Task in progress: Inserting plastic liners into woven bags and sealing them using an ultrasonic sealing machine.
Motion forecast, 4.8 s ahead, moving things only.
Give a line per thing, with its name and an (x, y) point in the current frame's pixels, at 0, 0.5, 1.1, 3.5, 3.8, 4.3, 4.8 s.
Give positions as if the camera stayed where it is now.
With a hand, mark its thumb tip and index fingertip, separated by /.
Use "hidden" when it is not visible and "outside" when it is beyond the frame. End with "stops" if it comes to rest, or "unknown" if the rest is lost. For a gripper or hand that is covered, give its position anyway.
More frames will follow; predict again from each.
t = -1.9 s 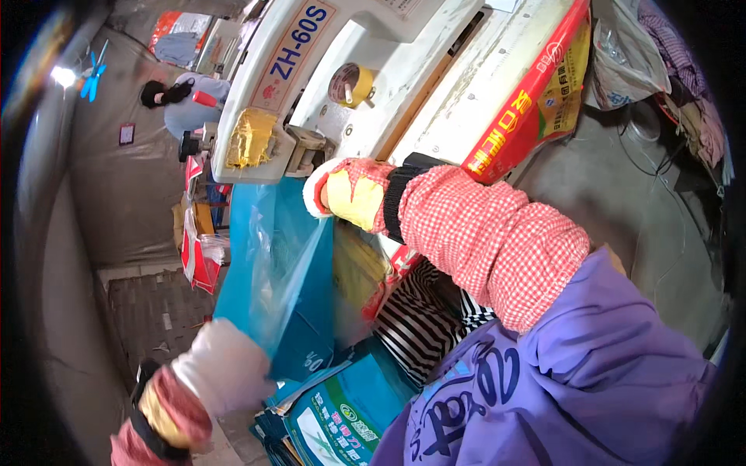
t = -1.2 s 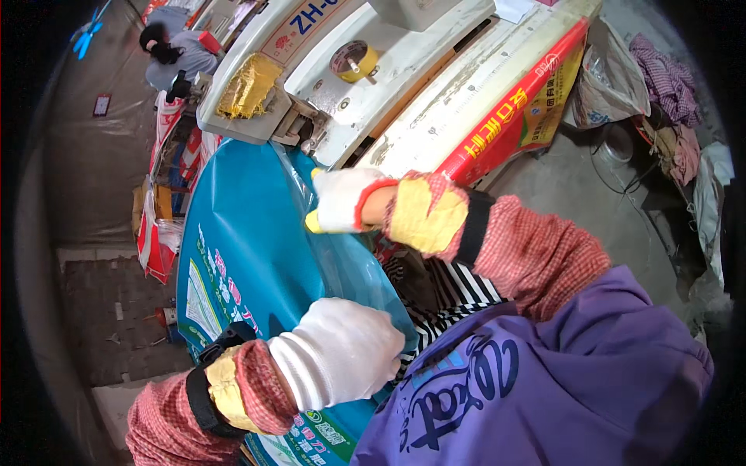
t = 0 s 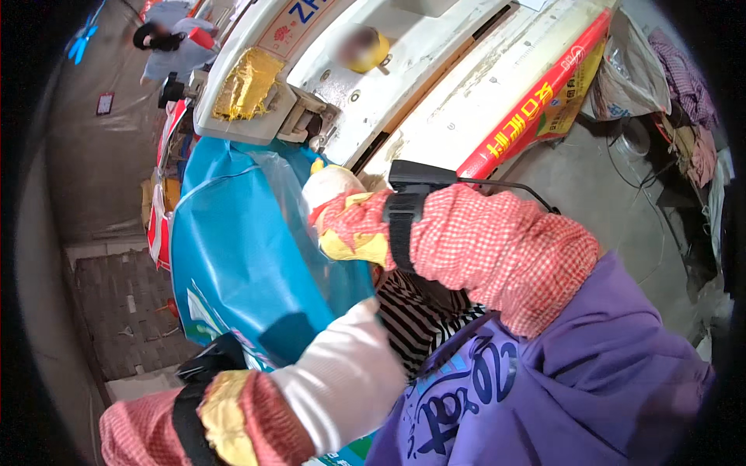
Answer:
teal woven bag with clear liner: (251, 254) (238, 232) (241, 225) (206, 195) (173, 202) (241, 290) (296, 340)
left hand: (353, 389)/(339, 382) (227, 337)/(213, 332) (303, 375)/(266, 356) (230, 306)/(199, 299) (188, 282)/(185, 275) (284, 366)/(269, 355) (267, 398)/(256, 393)
right hand: (331, 207)/(328, 182) (324, 210)/(327, 198) (315, 217)/(318, 208) (260, 198)/(262, 179) (275, 116)/(285, 67) (335, 163)/(313, 154) (346, 344)/(331, 335)

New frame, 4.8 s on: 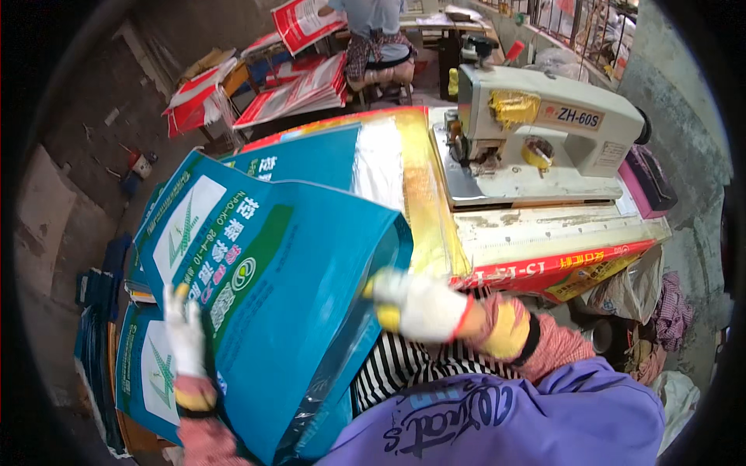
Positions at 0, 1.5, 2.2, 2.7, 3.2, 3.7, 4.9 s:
teal woven bag with clear liner: (262, 285) (226, 286) (231, 407) (238, 388) (214, 376) stops
teal woven bag with clear liner: (297, 161) (297, 161) (297, 161) (297, 161) (297, 161) (251, 225) (229, 258)
left hand: (191, 312)/(182, 298) (221, 370)/(219, 374) outside (266, 426)/(254, 429) (352, 243)/(344, 243) (363, 264)/(359, 257) (258, 203)/(253, 210)
right hand: (382, 320)/(368, 303) (376, 244)/(361, 222) (326, 318)/(332, 316) (378, 332)/(368, 320) (399, 285)/(390, 280) (353, 193)/(357, 202) (321, 376)/(323, 374)

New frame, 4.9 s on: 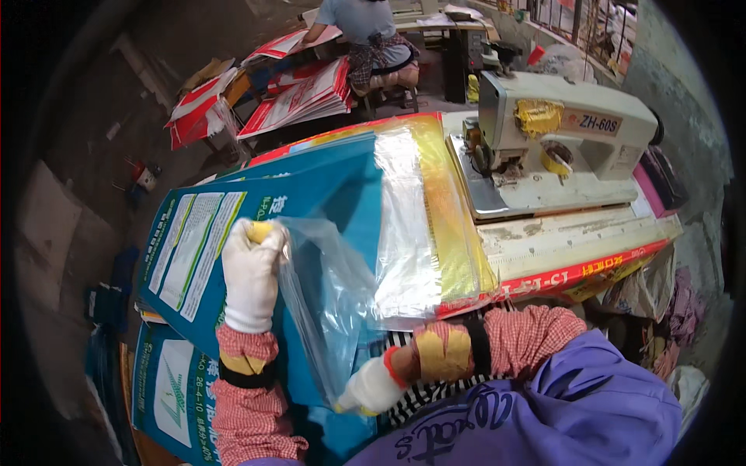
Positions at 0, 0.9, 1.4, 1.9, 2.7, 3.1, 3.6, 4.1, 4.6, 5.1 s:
teal woven bag with clear liner: (251, 280) (273, 297) (274, 330) (265, 283) (308, 293) (300, 306) (414, 315) (420, 298) (411, 301) (361, 240)
left hand: (283, 226)/(278, 233) (373, 293)/(380, 270) (356, 204)/(373, 195) (365, 11)/(358, 9) (402, 51)/(398, 48) (341, 59)/(333, 59) (441, 160)/(449, 155) (450, 157)/(458, 155) (436, 155)/(439, 156) (432, 109)/(433, 105)
right hand: (353, 395)/(354, 393) (315, 250)/(312, 225) (311, 304)/(310, 248) (393, 363)/(388, 369) (493, 262)/(502, 233) (442, 258)/(436, 249) (517, 309)/(514, 303) (531, 300)/(526, 278) (514, 297)/(516, 291) (484, 198)/(466, 184)

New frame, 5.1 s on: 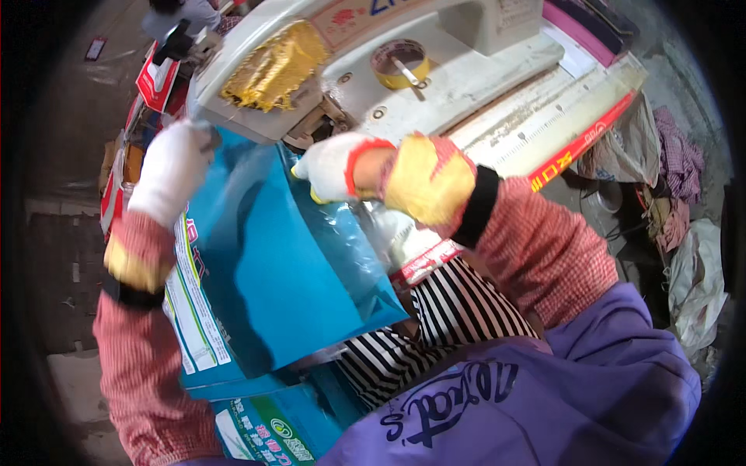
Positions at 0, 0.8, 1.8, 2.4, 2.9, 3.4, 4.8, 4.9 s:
teal woven bag with clear liner: (270, 266) (247, 286) (211, 220) (190, 224) (208, 278) (234, 245) (165, 200) (166, 202)
left hand: (204, 147)/(207, 137) (288, 445)/(273, 442) (311, 344)/(298, 338) (291, 349)/(272, 337) (392, 419)/(370, 416) (389, 378)/(379, 357) (263, 185)/(263, 186) (259, 211)/(260, 213)
right hand: (327, 185)/(306, 175) (335, 220)/(331, 217) (297, 219)/(307, 213) (318, 185)/(310, 187) (303, 238)/(305, 218) (297, 221)/(302, 221) (306, 232)/(296, 190) (309, 239)/(294, 191)

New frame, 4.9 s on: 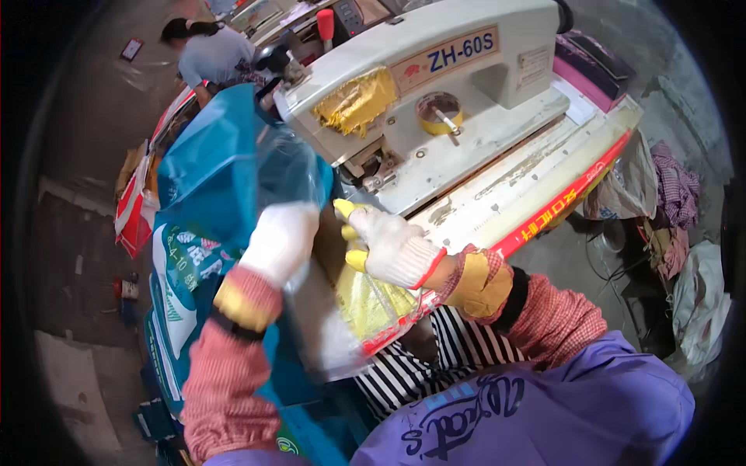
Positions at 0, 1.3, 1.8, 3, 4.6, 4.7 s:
teal woven bag with clear liner: (218, 200) (264, 326) (222, 357) outside (242, 461) (242, 461)
teal woven bag with clear liner: hidden (176, 389) (176, 389) (176, 389) (228, 321) (228, 322)
left hand: (307, 225)/(308, 227) (241, 435)/(230, 419) (330, 445)/(312, 438) outside (251, 309)/(264, 314) (243, 313)/(255, 318)
right hand: (354, 254)/(344, 211) (348, 411)/(338, 399) (303, 301)/(292, 296) (327, 397)/(323, 389) (272, 330)/(284, 315) (275, 328)/(291, 315)

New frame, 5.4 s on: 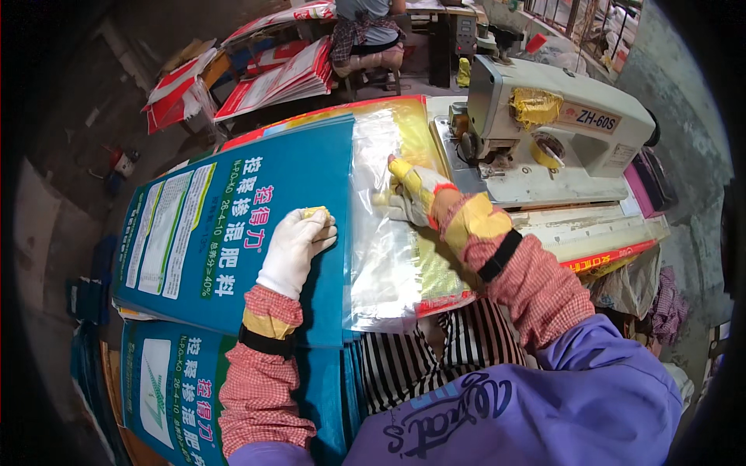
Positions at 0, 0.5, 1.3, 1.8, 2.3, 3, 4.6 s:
teal woven bag with clear liner: (239, 227) (231, 224) (235, 257) (252, 255) (243, 293) (286, 262) (275, 307)
left hand: (320, 211)/(326, 210) (358, 181)/(352, 181) (283, 183)/(285, 184) (310, 307)/(311, 301) (357, 201)/(364, 187) (386, 4)/(384, 4) (364, 58)/(360, 54)
right hand: (386, 164)/(380, 174) (339, 167)/(353, 173) (358, 431)/(353, 423) (325, 145)/(316, 167) (262, 229)/(258, 198) (383, 330)/(386, 335) (431, 250)/(423, 244)

